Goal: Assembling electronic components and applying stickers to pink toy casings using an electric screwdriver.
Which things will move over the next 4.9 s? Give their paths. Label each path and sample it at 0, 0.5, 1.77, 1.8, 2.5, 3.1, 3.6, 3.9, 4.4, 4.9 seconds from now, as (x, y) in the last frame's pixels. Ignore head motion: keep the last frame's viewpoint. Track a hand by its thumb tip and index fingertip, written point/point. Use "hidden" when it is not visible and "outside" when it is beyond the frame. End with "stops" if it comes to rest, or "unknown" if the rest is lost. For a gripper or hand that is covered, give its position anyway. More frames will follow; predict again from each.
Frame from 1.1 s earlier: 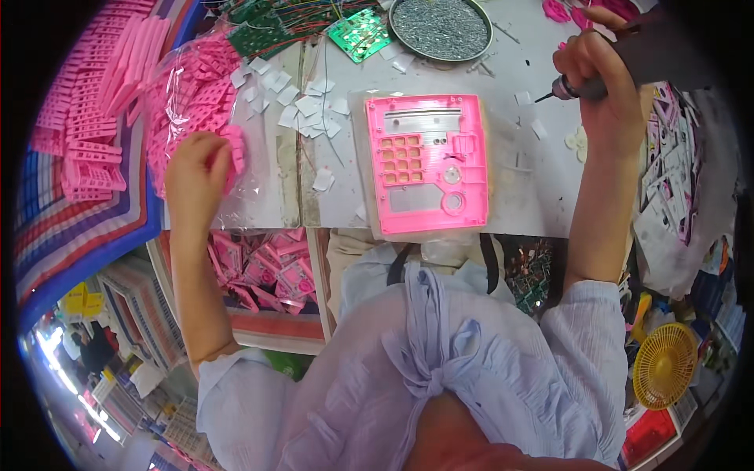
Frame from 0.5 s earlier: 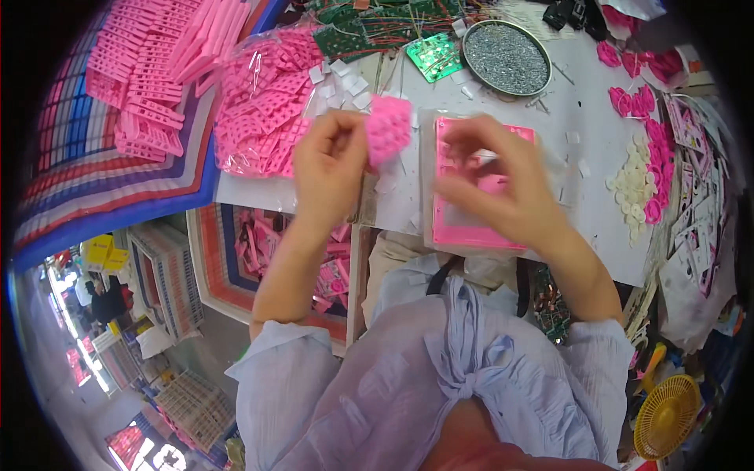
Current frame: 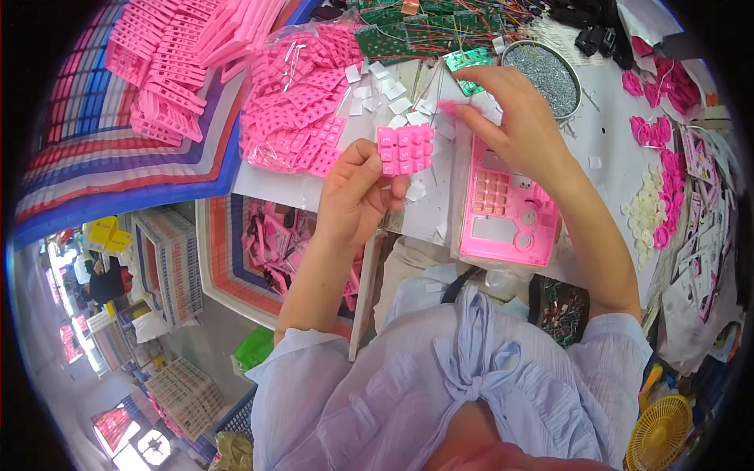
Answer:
pink button keypad: (405, 150) (470, 191) hidden hidden (488, 193) stops
pink button keypad: (449, 106) (487, 110) stops
brown-backed circuit board with wires: (382, 41) (382, 41) (378, 42) (378, 42) (428, 85) (456, 165) (431, 158) (432, 166) (424, 190) (442, 193)
left hand: (370, 154)/(380, 158) (442, 200)/(456, 201) (367, 45)/(341, 47) (371, 47)/(342, 47) (431, 108)/(414, 116) (455, 192)/(456, 152) (428, 173)/(432, 139) (430, 182)/(434, 138) (424, 205)/(443, 154) (438, 217)/(453, 173)
right hand: (465, 107)/(465, 86) (479, 207)/(488, 190) (472, 268)/(480, 188) (473, 268)/(480, 188) (502, 237)/(502, 164) (536, 141)/(509, 128) (546, 186)/(545, 185) (539, 165)/(530, 172) (525, 165)/(511, 186) (495, 212)/(476, 191)

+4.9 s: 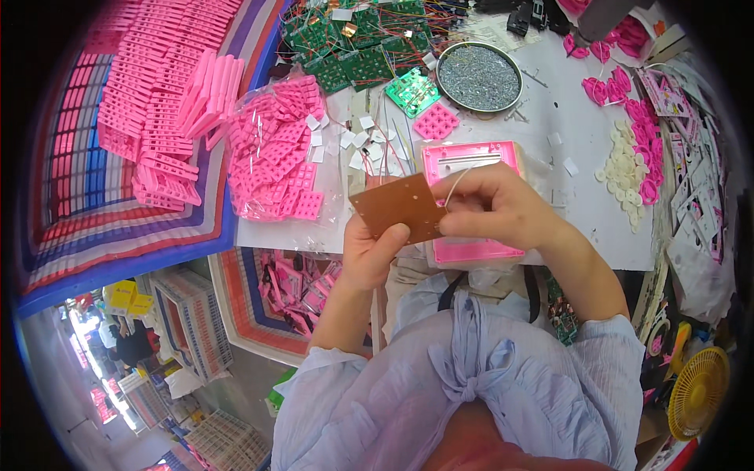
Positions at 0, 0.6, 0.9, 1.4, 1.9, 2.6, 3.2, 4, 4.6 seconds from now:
dark electric screwdriver: (603, 15) (603, 15) (603, 15) (603, 15) (603, 15) (603, 15) (603, 15) (592, 62) (580, 99)
brown-backed circuit board with wires: (397, 211) (433, 246) (500, 291) (480, 202) (462, 197) (456, 194) (456, 199) (455, 192) (458, 198)
left hand: (399, 233)/(405, 191) (432, 263)/(441, 242) (469, 300)/(476, 287) (447, 294)/(442, 233) (424, 262)/(422, 225) (457, 269)/(455, 216) (477, 78)/(471, 76) (459, 204)/(448, 206) (458, 221)/(458, 218)
right hand: (443, 216)/(426, 201) (560, 313)/(545, 304) (530, 305)/(513, 236) (488, 199)/(471, 183) (464, 190)/(455, 163) (473, 243)/(461, 199) (470, 242)/(460, 199) (482, 232)/(468, 198) (521, 128)/(501, 78)

